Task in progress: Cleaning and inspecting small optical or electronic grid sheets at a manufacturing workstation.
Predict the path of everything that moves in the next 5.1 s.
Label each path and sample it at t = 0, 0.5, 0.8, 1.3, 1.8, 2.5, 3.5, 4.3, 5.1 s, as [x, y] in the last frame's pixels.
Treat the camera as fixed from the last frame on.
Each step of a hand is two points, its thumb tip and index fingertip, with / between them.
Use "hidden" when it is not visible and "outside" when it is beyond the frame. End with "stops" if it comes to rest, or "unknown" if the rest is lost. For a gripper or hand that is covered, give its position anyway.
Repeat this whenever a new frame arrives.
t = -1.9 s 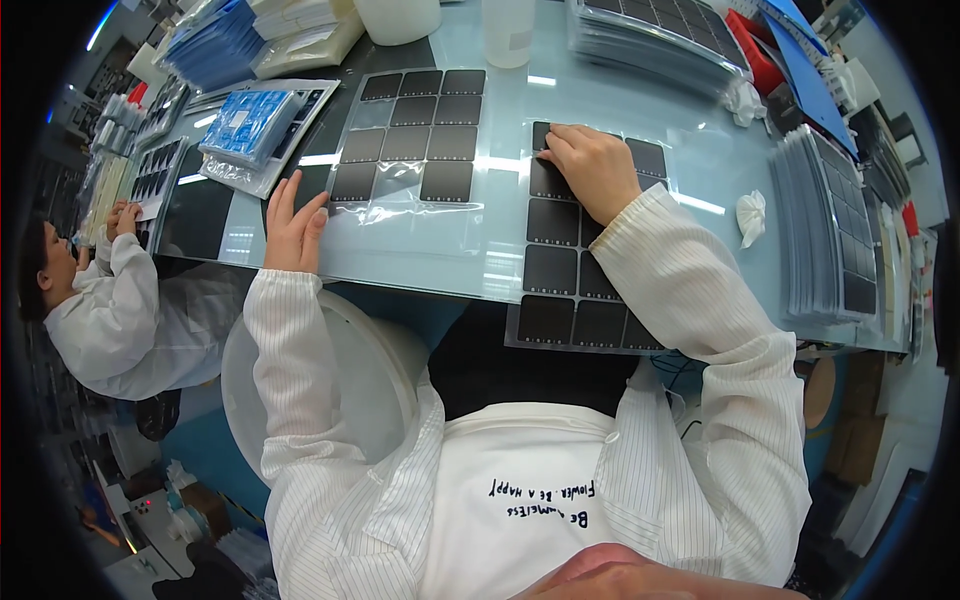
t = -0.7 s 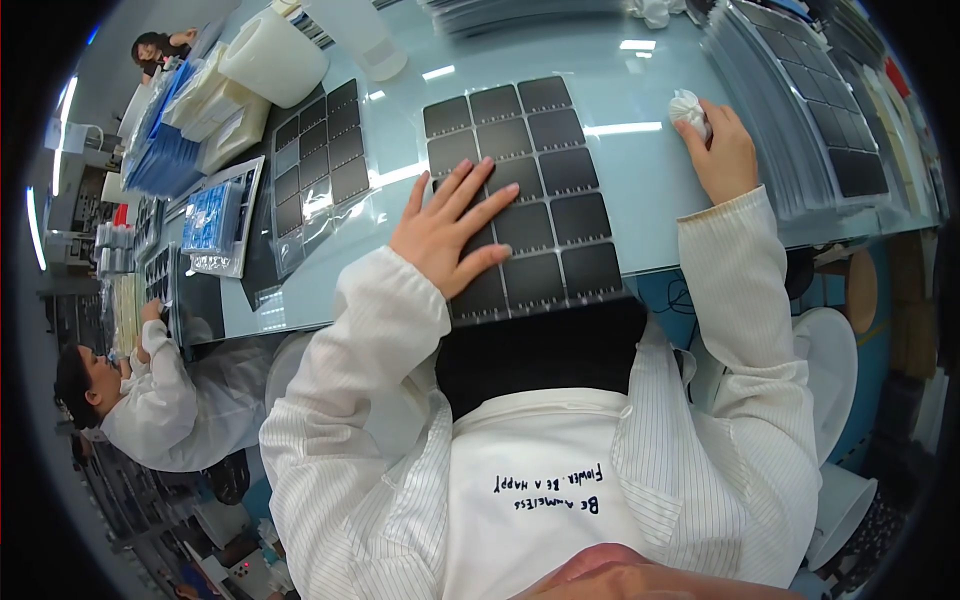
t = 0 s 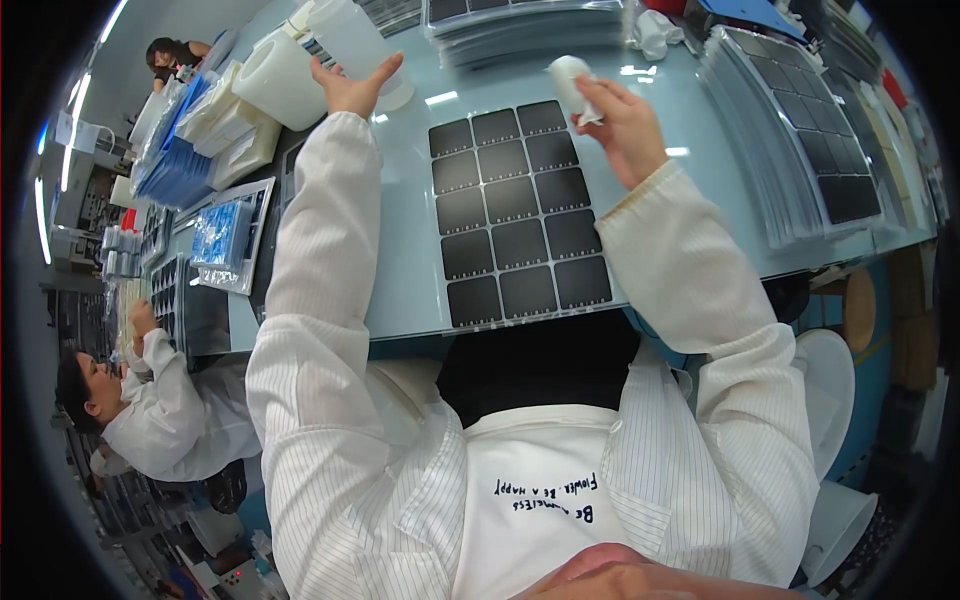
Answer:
crumpled white wiping cloth: [573, 85] [564, 88] [562, 94] [564, 87] [566, 80] [503, 172] [504, 154] [514, 98] [427, 162]
translucent plastic squeeze bottle: [357, 49] [462, 86] [458, 127] [444, 124] [456, 120] [378, 96] stops
left hand: [396, 60]/[318, 56] [447, 133]/[430, 66] [428, 167]/[432, 103] [400, 157]/[417, 100] [426, 161]/[425, 102] [380, 78]/[349, 62] [435, 318]/[451, 273] stops
right hand: [584, 83]/[571, 86] [585, 80]/[553, 88] [582, 82]/[551, 90] unknown

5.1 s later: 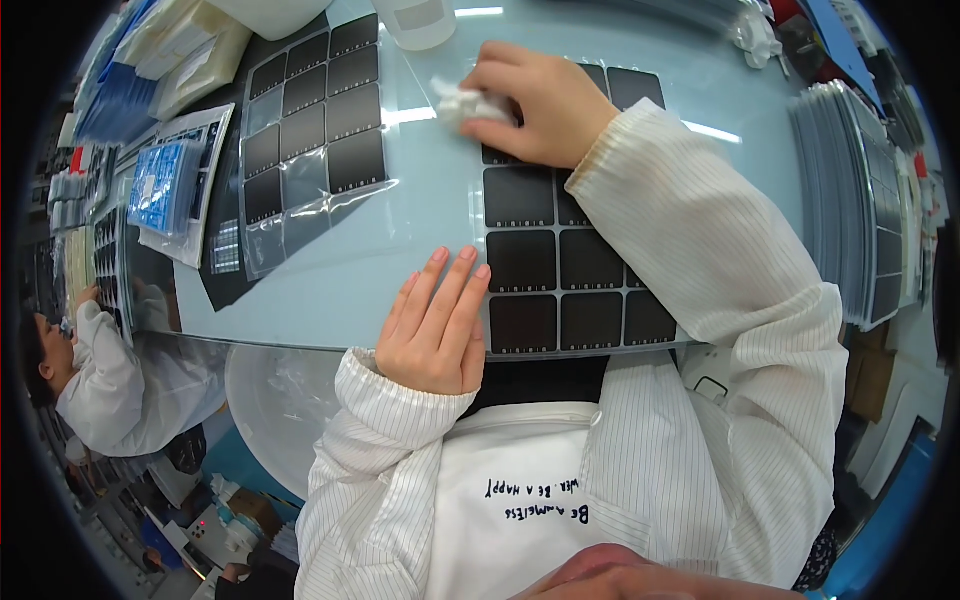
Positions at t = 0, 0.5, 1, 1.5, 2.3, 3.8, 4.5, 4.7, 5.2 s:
crumpled white wiping cloth: [473, 106] [593, 100] [572, 209] [545, 317] [538, 257] [516, 286] [604, 304] [677, 259] [593, 326]
left hand: [462, 320]/[480, 268] [466, 307]/[468, 274] [472, 300]/[464, 257] [466, 301]/[456, 260] [459, 291]/[454, 253] [440, 297]/[432, 244] [462, 297]/[466, 255] [459, 298]/[466, 256] [451, 309]/[465, 263]
right hand: [481, 99]/[487, 65] [583, 149]/[597, 120] [611, 195]/[615, 185] [597, 271]/[619, 245] [541, 293]/[569, 262] [486, 341]/[506, 313] [650, 283]/[668, 256] [635, 313]/[642, 280] [620, 319]/[619, 288]

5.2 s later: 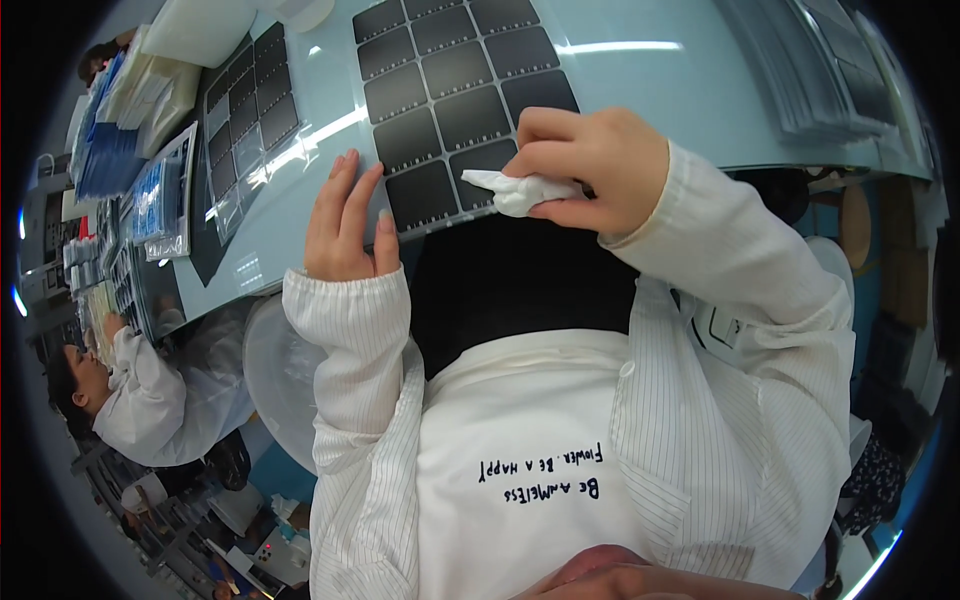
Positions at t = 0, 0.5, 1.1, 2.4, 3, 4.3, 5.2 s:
crumpled white wiping cloth: [519, 192] [508, 51] outside outside [366, 20] [413, 57] [401, 110]
left hand: [379, 215]/[375, 166] [379, 230]/[377, 177] [385, 240]/[383, 192] [388, 240]/[390, 198] [392, 234]/[395, 188] [388, 221]/[383, 172] [388, 218]/[379, 172]
right hand: [550, 179]/[531, 143] [533, 79]/[519, 52] [524, 16]/outside [441, 2]/outside [361, 26]/[376, 2] [415, 71]/[433, 41] [405, 126]/[419, 93]

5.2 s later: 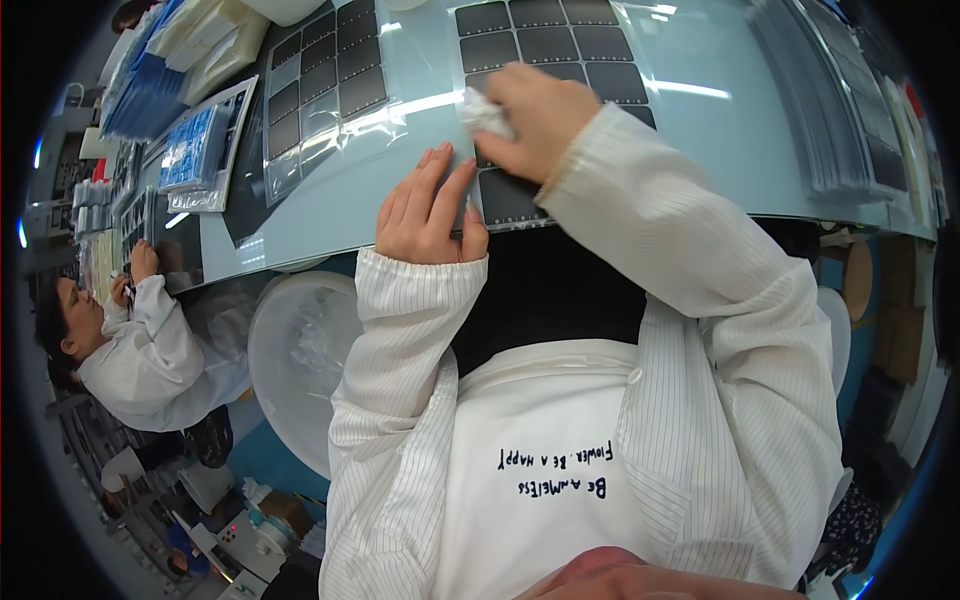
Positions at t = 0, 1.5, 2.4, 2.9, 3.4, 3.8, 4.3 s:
clear sheet with a grid of black panels: [558, 87] [558, 87] [558, 87] [558, 87] [561, 105] [587, 92] [867, 74]
crumpled white wiping cloth: [483, 112] [683, 151] [723, 89] stops
left hand: [461, 213]/[462, 167] [454, 217]/[448, 156] [455, 219]/[468, 162] [454, 219]/[456, 158] [461, 228]/[450, 168] [474, 243]/[449, 170] [470, 228]/[455, 180]
right hand: [490, 129]/[508, 101] [675, 169]/[694, 157] [730, 189]/[704, 161] [685, 173]/[672, 147] [675, 224]/[667, 170] [692, 214]/[699, 154] unknown

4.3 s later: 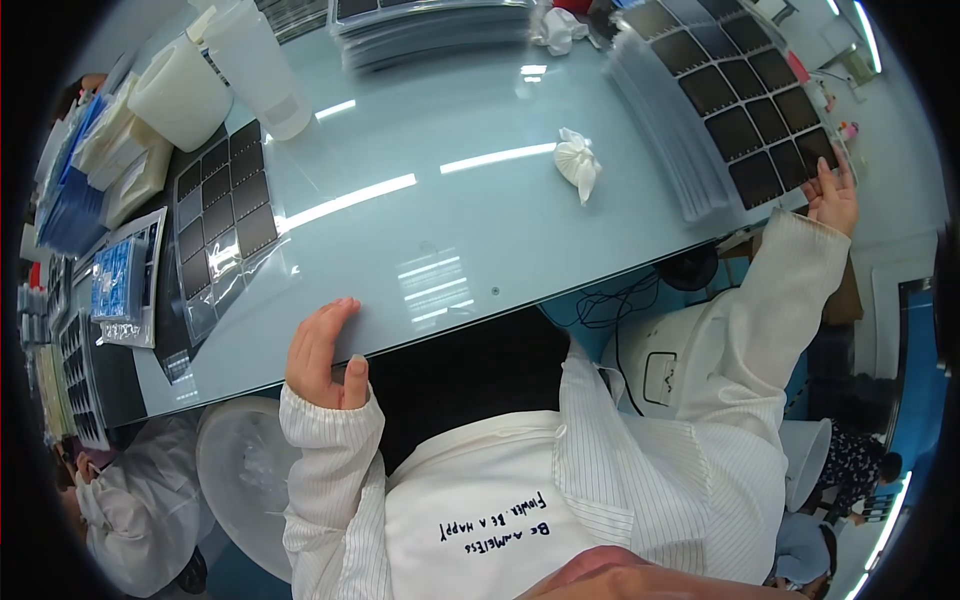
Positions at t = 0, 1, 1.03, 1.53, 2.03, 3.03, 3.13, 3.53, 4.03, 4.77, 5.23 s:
clear sheet with a grid of black panels: [725, 82] [694, 131] stops
clear sheet with a grid of black panels: [427, 4] [427, 4] [427, 4] outside [414, 137] [422, 307] [411, 310] [443, 356] [492, 373] [473, 382] [452, 387]
left hand: [366, 352]/[347, 307] [363, 343]/[348, 308] [363, 343]/[348, 310] [372, 341]/[356, 312] [354, 341]/[348, 305] [326, 347]/[291, 302] [329, 346]/[292, 301] [319, 359]/[265, 309] [385, 385]/[297, 312] [358, 400]/[264, 323] [330, 396]/[236, 325]
right hand: [817, 158]/[827, 142] [674, 42]/[694, 9] [623, 27]/outside [477, 9]/outside outside [568, 249]/[576, 190] [556, 245]/[558, 183] [576, 256]/[555, 255] [616, 257]/[598, 266] [615, 282]/[600, 290] [590, 294]/[584, 305]

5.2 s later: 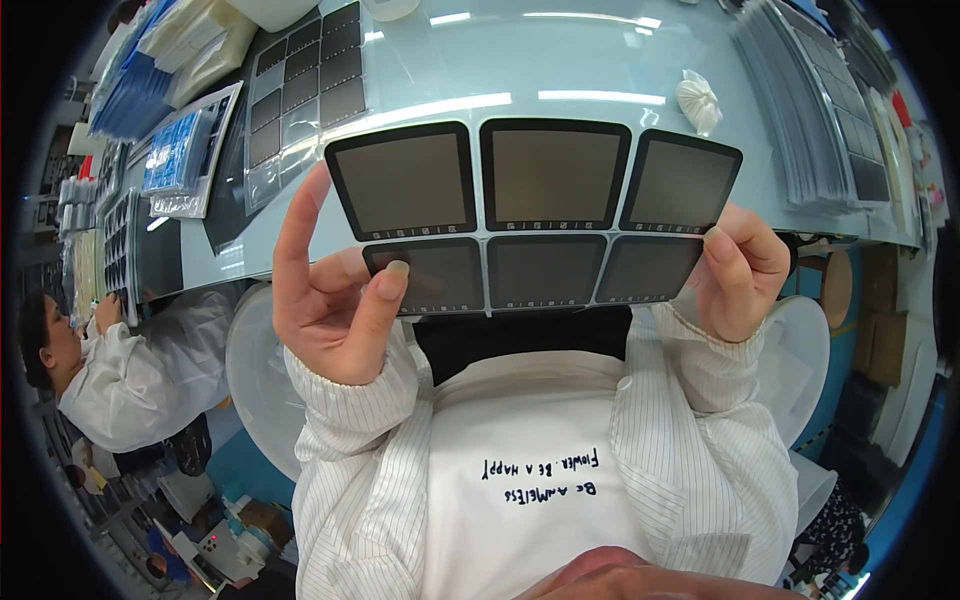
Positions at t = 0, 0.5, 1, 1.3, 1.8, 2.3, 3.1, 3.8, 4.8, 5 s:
clear sheet with a grid of black panels: [543, 292] [518, 296] [568, 190] [532, 175] [537, 175] [576, 167] [640, 202] [590, 193] [530, 155] [578, 127]
left hand: [398, 275]/[304, 178] [362, 260]/[281, 181] [394, 285]/[375, 231] [388, 272]/[385, 276] [394, 263]/[383, 284] [429, 279]/[417, 288] [483, 301]/[484, 289] [422, 291]/[429, 284] [347, 280]/[357, 281] [352, 297]/[367, 304]
right hand: [708, 233]/[698, 243] [697, 241]/[681, 235] [764, 172]/[745, 148] [747, 166]/[733, 131] [749, 162]/[734, 118] [763, 160]/[747, 123] [833, 147]/[818, 109] [827, 133]/[807, 84] [804, 83]/[773, 33] [852, 71]/[822, 25]

